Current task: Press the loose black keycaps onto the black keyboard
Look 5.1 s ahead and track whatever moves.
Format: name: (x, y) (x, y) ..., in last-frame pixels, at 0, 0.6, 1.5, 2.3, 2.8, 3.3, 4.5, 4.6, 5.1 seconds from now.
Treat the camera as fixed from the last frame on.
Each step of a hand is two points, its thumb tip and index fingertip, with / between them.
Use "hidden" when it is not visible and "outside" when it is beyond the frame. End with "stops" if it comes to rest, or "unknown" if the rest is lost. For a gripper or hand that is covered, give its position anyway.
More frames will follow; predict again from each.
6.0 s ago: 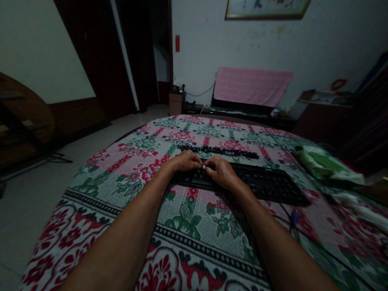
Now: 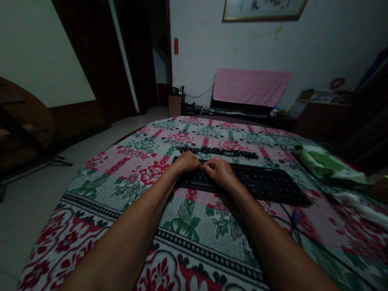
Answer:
black keycap: hidden hidden hidden hidden hidden (196, 149) (200, 163) (199, 164) (199, 166)

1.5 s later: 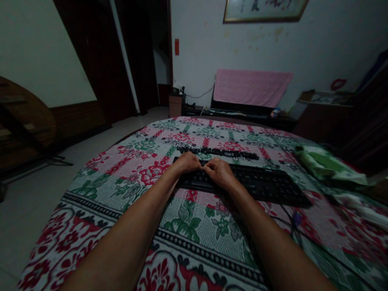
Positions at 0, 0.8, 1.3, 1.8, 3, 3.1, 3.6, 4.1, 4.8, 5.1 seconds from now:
black keycap: hidden hidden hidden (197, 150) (200, 163) (199, 165) (199, 167) (199, 168) (198, 169) hidden
left hand: (200, 168)/(200, 169) (191, 152)/(192, 151) (194, 153)/(197, 149) (196, 153)/(197, 151) (197, 166)/(197, 169) (198, 166)/(197, 169) (198, 166)/(198, 168) (197, 167)/(198, 169) (198, 168)/(198, 169) (190, 155)/(191, 156)

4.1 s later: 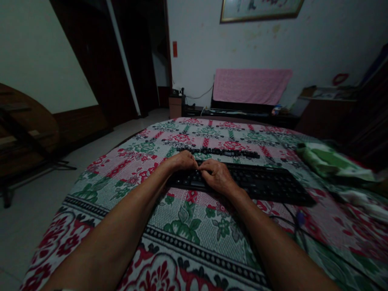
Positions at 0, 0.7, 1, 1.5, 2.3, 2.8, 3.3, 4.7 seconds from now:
black keycap: hidden hidden hidden (192, 148) (192, 158) (194, 163) (194, 164) (189, 167)
left hand: (197, 168)/(197, 170) (197, 168)/(197, 170) (190, 156)/(190, 157) (192, 152)/(193, 148) (191, 160)/(191, 157) (189, 166)/(192, 161) (191, 167)/(194, 165) (188, 167)/(188, 168)
right hand: (204, 171)/(196, 170) (204, 171)/(197, 171) (203, 171)/(198, 170) (203, 171)/(199, 169) (203, 171)/(199, 170) (198, 162)/(197, 165) (197, 164)/(195, 166) (202, 188)/(199, 168)

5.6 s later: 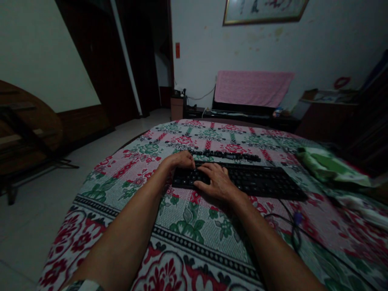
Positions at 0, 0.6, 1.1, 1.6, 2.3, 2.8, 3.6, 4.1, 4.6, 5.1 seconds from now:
black keycap: hidden hidden hidden hidden (191, 154) (195, 157) (195, 160) (191, 167) stops
left hand: (193, 168)/(194, 170) (194, 166)/(195, 169) (194, 168)/(195, 170) (188, 154)/(190, 151) (190, 157)/(191, 156) (193, 160)/(195, 156) (193, 163)/(195, 161) (187, 170)/(190, 168) stops
right hand: (196, 183)/(197, 170) (196, 183)/(197, 169) (196, 184)/(196, 171) (195, 167)/(195, 161) (194, 170)/(195, 164) (200, 159)/(197, 157) (196, 162)/(196, 161) (200, 169)/(192, 166) (200, 170)/(191, 169) (199, 170)/(190, 169)

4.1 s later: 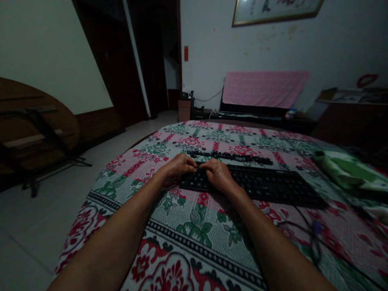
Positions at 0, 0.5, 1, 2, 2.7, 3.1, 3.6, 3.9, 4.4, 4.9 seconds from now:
left hand: (194, 171)/(197, 169) (196, 172)/(199, 170) (196, 172)/(199, 171) (196, 172)/(199, 170) (196, 173)/(199, 172) (196, 171)/(198, 171) (194, 157)/(196, 152) (194, 158)/(198, 153) stops

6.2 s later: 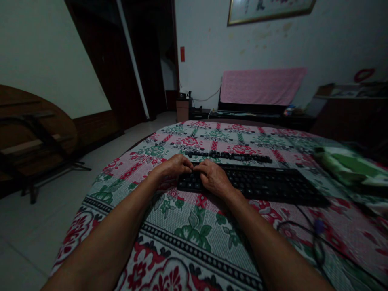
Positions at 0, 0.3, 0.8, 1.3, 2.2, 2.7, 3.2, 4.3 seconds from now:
black keycap: hidden hidden hidden hidden hidden (191, 152) (193, 153) (203, 160)
left hand: (189, 172)/(194, 172) (189, 172)/(194, 173) (189, 172)/(194, 172) (189, 157)/(190, 151) (191, 158)/(190, 156) (192, 159)/(194, 153) (192, 158)/(192, 155) (201, 164)/(200, 161)
right hand: (202, 173)/(193, 170) (200, 175)/(192, 171) (199, 176)/(192, 173) (203, 171)/(195, 168) (203, 171)/(196, 169) (202, 172)/(196, 170) (202, 172)/(196, 170) (205, 164)/(203, 159)

